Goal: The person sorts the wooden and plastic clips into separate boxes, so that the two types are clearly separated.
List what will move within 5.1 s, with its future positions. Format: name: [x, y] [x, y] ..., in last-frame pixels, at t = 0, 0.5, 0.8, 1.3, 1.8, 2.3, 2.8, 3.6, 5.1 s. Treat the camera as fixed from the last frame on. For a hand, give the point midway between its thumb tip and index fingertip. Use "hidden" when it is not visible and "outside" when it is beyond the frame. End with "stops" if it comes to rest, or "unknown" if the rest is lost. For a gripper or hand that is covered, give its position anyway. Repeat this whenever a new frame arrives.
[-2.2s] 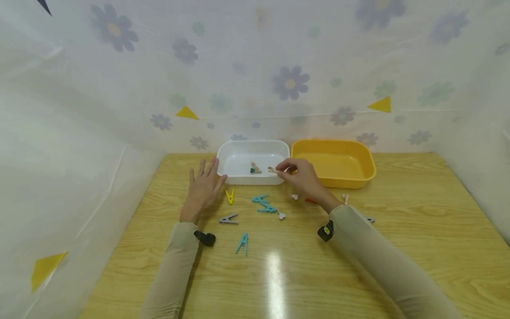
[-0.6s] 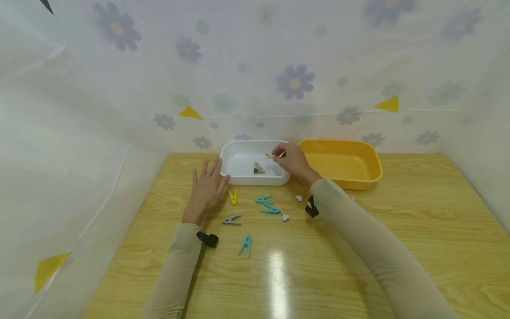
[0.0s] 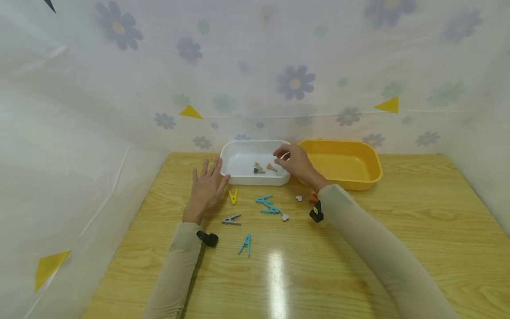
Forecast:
wooden clip with white heart: [284, 216] [284, 216] [284, 216] [284, 216] [284, 216] [284, 216] [284, 215] [285, 216] [289, 205]
right hand: [277, 158] [280, 165] [284, 171] [291, 183] [293, 200] [292, 209] [288, 216] [288, 217] [292, 204]

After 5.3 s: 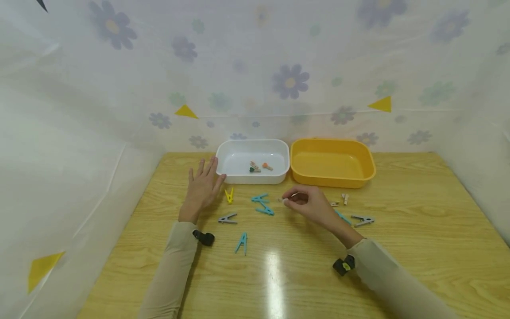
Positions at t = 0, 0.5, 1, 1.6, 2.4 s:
wooden clip with white heart: [283, 200] [279, 196] [269, 186] [260, 174] [251, 166]
right hand: [286, 201] [281, 196] [273, 188] [265, 177] [257, 166]

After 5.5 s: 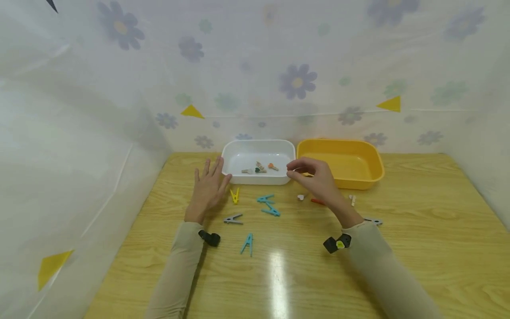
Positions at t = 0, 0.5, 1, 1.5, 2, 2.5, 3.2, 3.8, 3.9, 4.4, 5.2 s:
wooden clip with white heart: [352, 199] [352, 199] [352, 199] [352, 199] [352, 199] [353, 201] [353, 201] [351, 198] [350, 197] [341, 196] [315, 185]
right hand: [290, 171] [318, 177] [341, 186] [356, 195] [359, 200] [357, 201] [357, 201] [354, 199] [353, 199] [344, 198] [318, 187]

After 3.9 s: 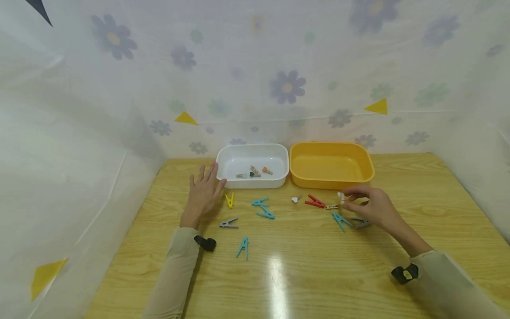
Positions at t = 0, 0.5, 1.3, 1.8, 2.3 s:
wooden clip with white heart: [341, 198] [332, 196] [306, 186] [291, 180] [280, 176]
right hand: [345, 199] [336, 198] [310, 188] [295, 182] [282, 177]

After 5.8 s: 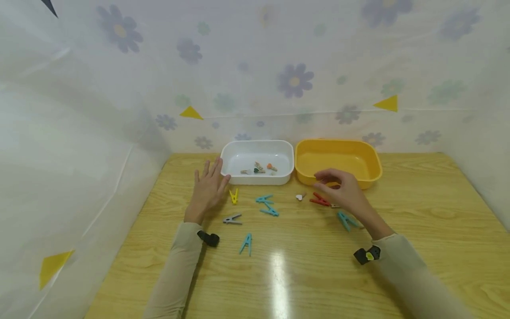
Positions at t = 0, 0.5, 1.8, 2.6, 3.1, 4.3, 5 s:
wooden clip with yellowish decoration: hidden [337, 205] [337, 205] [337, 204] [337, 203] [327, 196] [312, 187]
right hand: [317, 181] [333, 189] [345, 205] [344, 206] [344, 204] [334, 198] [317, 190]

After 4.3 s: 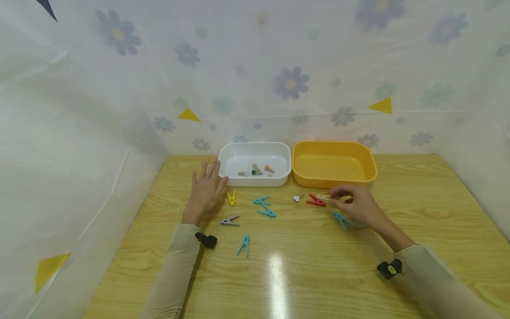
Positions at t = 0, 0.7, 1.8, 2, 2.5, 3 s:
wooden clip with yellowish decoration: [324, 197] [308, 188] [281, 174] [276, 173] [265, 169] [257, 165]
right hand: [330, 199] [314, 191] [288, 176] [282, 175] [272, 171] [262, 166]

